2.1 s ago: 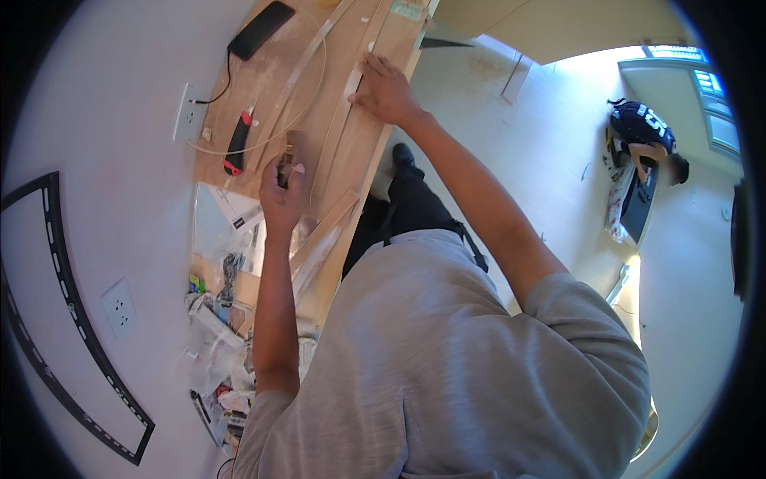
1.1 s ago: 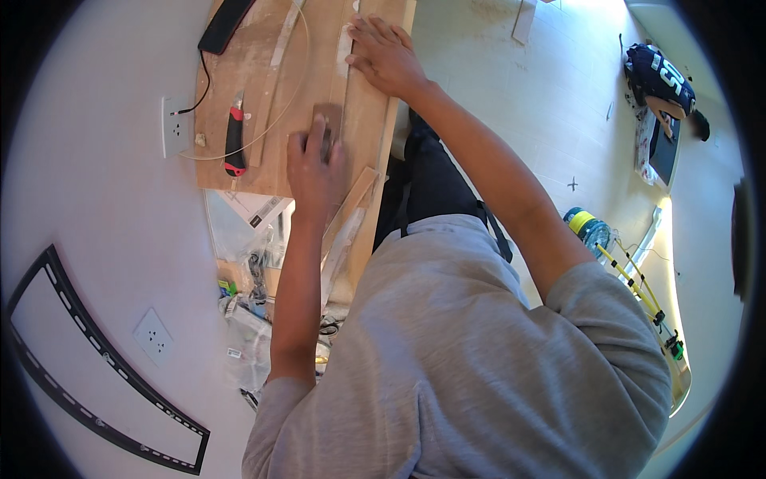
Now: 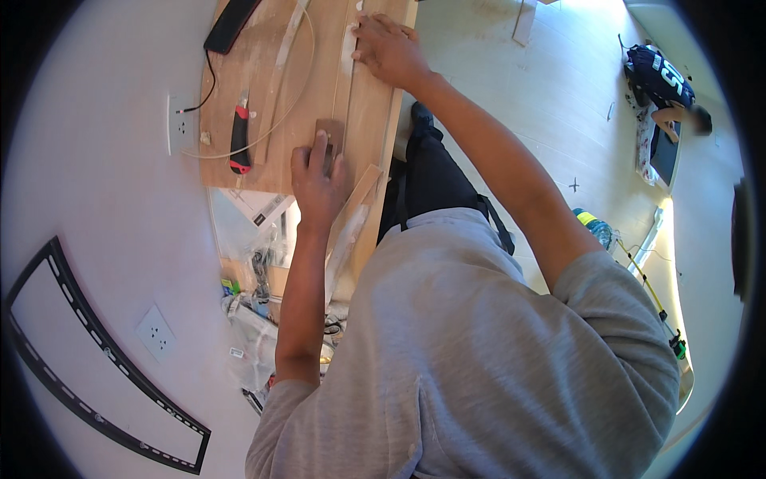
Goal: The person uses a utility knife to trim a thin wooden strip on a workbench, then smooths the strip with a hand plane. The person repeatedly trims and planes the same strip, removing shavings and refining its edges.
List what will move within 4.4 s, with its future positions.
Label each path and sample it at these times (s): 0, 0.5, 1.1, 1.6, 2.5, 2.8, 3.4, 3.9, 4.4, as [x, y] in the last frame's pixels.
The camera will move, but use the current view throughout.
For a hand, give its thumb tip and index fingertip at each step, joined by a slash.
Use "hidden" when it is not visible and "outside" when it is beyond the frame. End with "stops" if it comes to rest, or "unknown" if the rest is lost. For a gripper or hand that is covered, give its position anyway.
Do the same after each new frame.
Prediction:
small wooden hand plane: [328, 145] [306, 77] [329, 106] [303, 122] [325, 117] [332, 58] outside [322, 184] [325, 110]
left hand: [339, 159]/[322, 133] [322, 89]/[300, 67] [339, 124]/[326, 98] [314, 130]/[292, 105] [339, 130]/[321, 107] [344, 70]/[325, 48] [311, 19]/[283, 5] [330, 195]/[315, 168] [336, 125]/[323, 96]
right hand: [356, 56]/[355, 31] [356, 55]/[354, 33] [350, 67]/[352, 35] [347, 90]/[350, 44] [349, 137]/[348, 91] [350, 141]/[348, 93] [347, 137]/[344, 97] [347, 108]/[349, 66] [358, 96]/[349, 70]

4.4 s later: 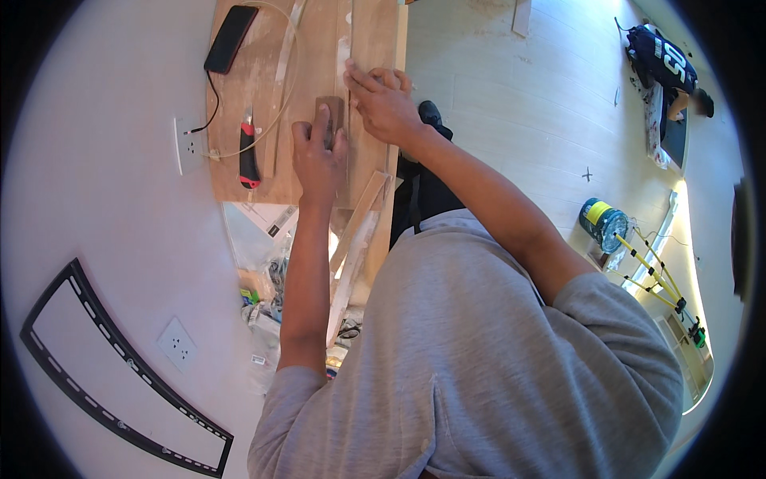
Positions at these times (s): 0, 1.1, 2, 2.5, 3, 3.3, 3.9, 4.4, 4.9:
small wooden hand plane: [328, 121] [329, 153] [299, 91] [301, 121] [318, 144] [362, 153] [387, 126] [340, 132] [338, 134]
red and black utility knife: [248, 153] [248, 153] [248, 153] [248, 153] [248, 153] [248, 153] [226, 178] [295, 211] [301, 210]
thin wooden strip: [342, 60] [343, 61] [327, 89] stops
left hand: [340, 134]/[325, 107] [339, 165]/[325, 139] [258, 103]/[296, 80] [268, 136]/[299, 107] [332, 162]/[279, 124] [366, 187]/[318, 142] [239, 186]/[234, 184] [300, 224]/[282, 202] [309, 219]/[289, 197]
right hand: [359, 104]/[348, 79] [369, 105]/[347, 79] [296, 105]/[296, 51] [286, 119]/[277, 84] [350, 143]/[316, 96] [392, 154]/[359, 102] [394, 125]/[371, 107] [355, 153]/[317, 82] [355, 150]/[314, 91]

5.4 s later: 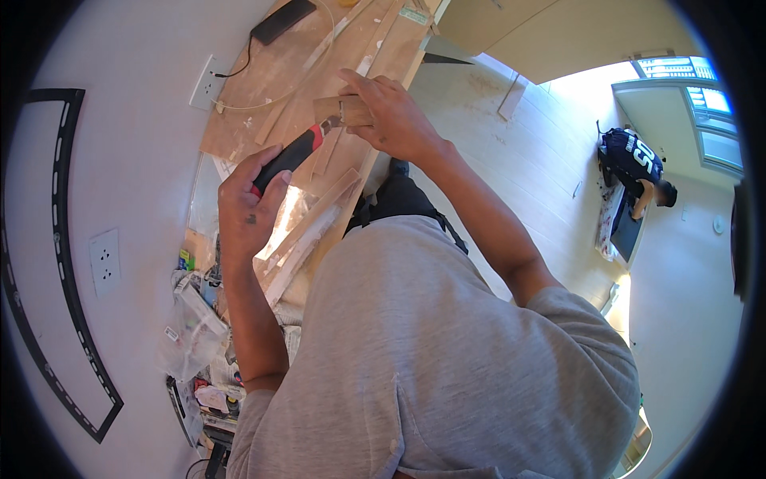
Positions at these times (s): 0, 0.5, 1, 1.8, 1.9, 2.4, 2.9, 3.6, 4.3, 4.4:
small wooden hand plane: [345, 111] [345, 117] [367, 94] [356, 92] [350, 91] [332, 96] [329, 102] [391, 92] [287, 170] [282, 173]
red and black utility knife: [288, 158] [270, 141] [298, 142] [281, 146] [239, 147] [279, 146] [285, 147] [220, 135] [225, 141] [225, 141]
left hand: [286, 173]/[279, 150] [272, 153]/[260, 133] [295, 165]/[286, 137] [272, 168]/[260, 143] [247, 161]/[233, 145] [279, 163]/[265, 146] [286, 161]/[274, 141] [224, 144]/[217, 143] [296, 183]/[276, 160] [283, 185]/[263, 167]
right hand: [350, 130]/[339, 72] [349, 135]/[342, 76] [392, 75]/[353, 85] [371, 75]/[344, 83] [356, 84]/[347, 73] [328, 119]/[334, 60] [326, 126]/[329, 69] [404, 87]/[383, 84] [302, 178]/[308, 167] [309, 178]/[314, 152]

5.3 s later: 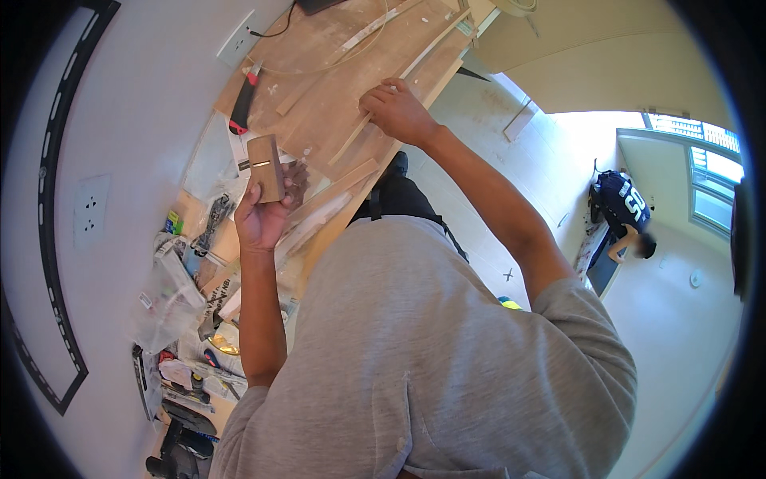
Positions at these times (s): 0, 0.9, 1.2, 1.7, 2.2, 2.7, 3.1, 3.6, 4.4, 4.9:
small wooden hand plane: [266, 169] [263, 174] [272, 162] [292, 151] [305, 133] [307, 146] [315, 144] [341, 113] [321, 138] [355, 96]
thin wooden strip: [399, 79] [379, 60] [384, 56] [388, 68] [387, 69] [389, 68] [392, 66] [385, 74] stops
left hand: [252, 187]/[271, 159] [250, 189]/[267, 166] [250, 170]/[277, 152] [279, 151]/[293, 137] [312, 147]/[303, 121] [310, 163]/[305, 132] [318, 164]/[315, 133] [343, 128]/[344, 100] [320, 156]/[321, 127] [355, 112]/[357, 86]
right hand: [372, 120]/[366, 112] [359, 143]/[351, 126] [363, 91]/[376, 65] [371, 98]/[381, 73] [379, 78]/[390, 54] [384, 74]/[411, 43] [387, 72]/[410, 45] [398, 64]/[407, 45] [400, 67]/[420, 41] [411, 59]/[416, 41]

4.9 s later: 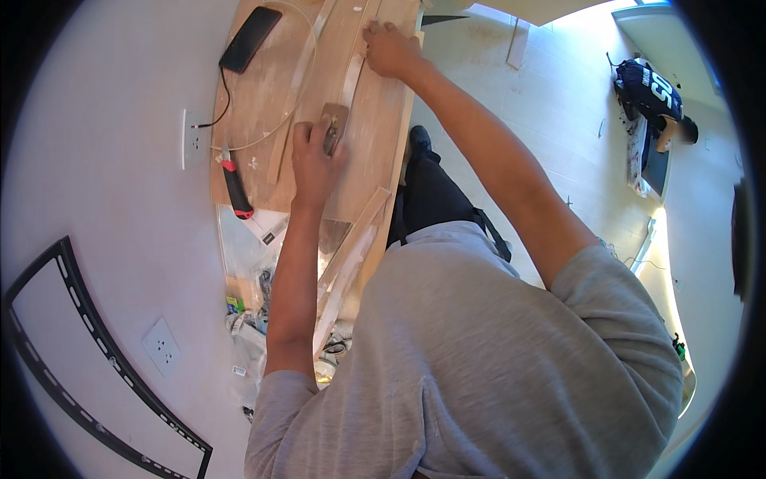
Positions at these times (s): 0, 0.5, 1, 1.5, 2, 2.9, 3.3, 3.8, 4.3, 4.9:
small wooden hand plane: [332, 128] [345, 66] [355, 26] outside outside [347, 51] [354, 26] outside [317, 84] [307, 135]
thin wooden strip: [352, 79] [352, 98] [343, 110] [341, 101] [339, 95] [348, 116] [348, 112] [349, 109] [349, 105] [359, 89]
left hand: [341, 143]/[328, 117] [355, 81]/[341, 58] unknown
right hand: [369, 54]/[364, 31] [379, 56]/[366, 33] [340, 169]/[322, 152] [334, 180]/[321, 167] [337, 176]/[321, 167] [348, 135]/[344, 95] [350, 139]/[343, 102] [349, 138]/[342, 101] [364, 30]/[362, 8] [385, 10]/outside

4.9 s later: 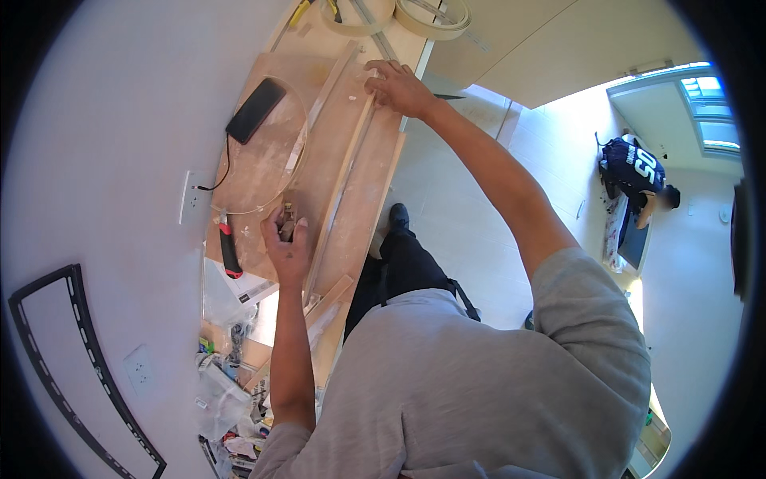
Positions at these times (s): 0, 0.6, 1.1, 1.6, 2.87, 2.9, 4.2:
small wooden hand plane: [290, 217] [305, 237] [290, 241] [297, 249] [354, 249] [358, 253] [298, 218]
thin wooden strip: [342, 177] [350, 177] [340, 180] [349, 196] [344, 173] [347, 173] [322, 215]
left hand: [303, 222]/[282, 208] [316, 247]/[294, 228] [301, 248]/[280, 233] [308, 257]/[289, 241] [350, 273]/[346, 232] [356, 275]/[352, 235] [295, 234]/[269, 187]
right hand: [378, 102]/[368, 89] [386, 102]/[379, 94] [378, 99]/[369, 92] [396, 113]/[381, 103] [386, 120]/[352, 107] [383, 125]/[344, 115] [325, 222]/[312, 181]

